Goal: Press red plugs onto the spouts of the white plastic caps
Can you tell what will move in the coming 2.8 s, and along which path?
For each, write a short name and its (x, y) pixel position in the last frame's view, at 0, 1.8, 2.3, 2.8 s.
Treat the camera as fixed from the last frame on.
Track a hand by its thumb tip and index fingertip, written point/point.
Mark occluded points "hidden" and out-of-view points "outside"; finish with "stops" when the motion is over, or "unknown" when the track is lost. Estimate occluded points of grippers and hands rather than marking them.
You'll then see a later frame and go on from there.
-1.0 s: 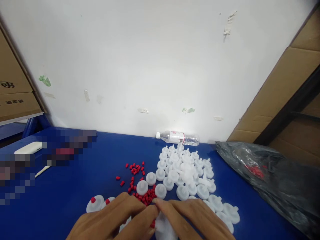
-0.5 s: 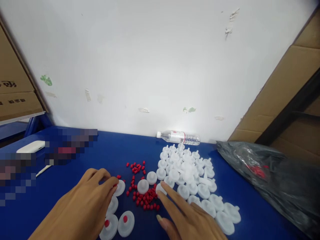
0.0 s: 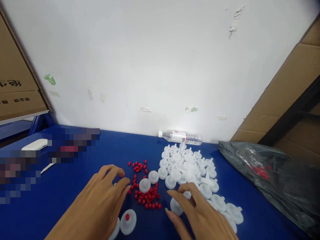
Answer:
white plastic spout cap: (177, 205) hidden hidden (95, 188)

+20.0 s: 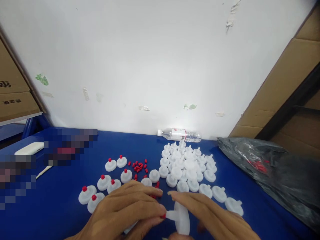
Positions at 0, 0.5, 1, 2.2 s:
white plastic spout cap: hidden (171, 229) (138, 163) hidden
small red plug: hidden (158, 226) (126, 160) hidden

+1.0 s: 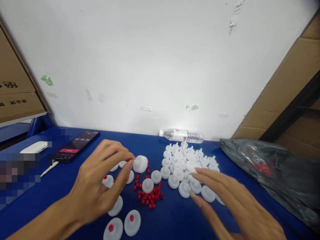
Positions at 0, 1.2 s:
left hand: (127, 162)/(134, 166) (143, 179)/(156, 172)
right hand: (202, 196)/(193, 175) (198, 196)/(189, 185)

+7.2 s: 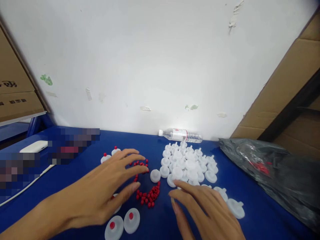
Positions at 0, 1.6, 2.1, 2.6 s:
white plastic spout cap: (155, 175) (175, 201) (184, 195) (186, 196)
right hand: (181, 198)/(173, 193) (172, 209)/(173, 191) (185, 199)/(182, 183) (186, 201)/(183, 185)

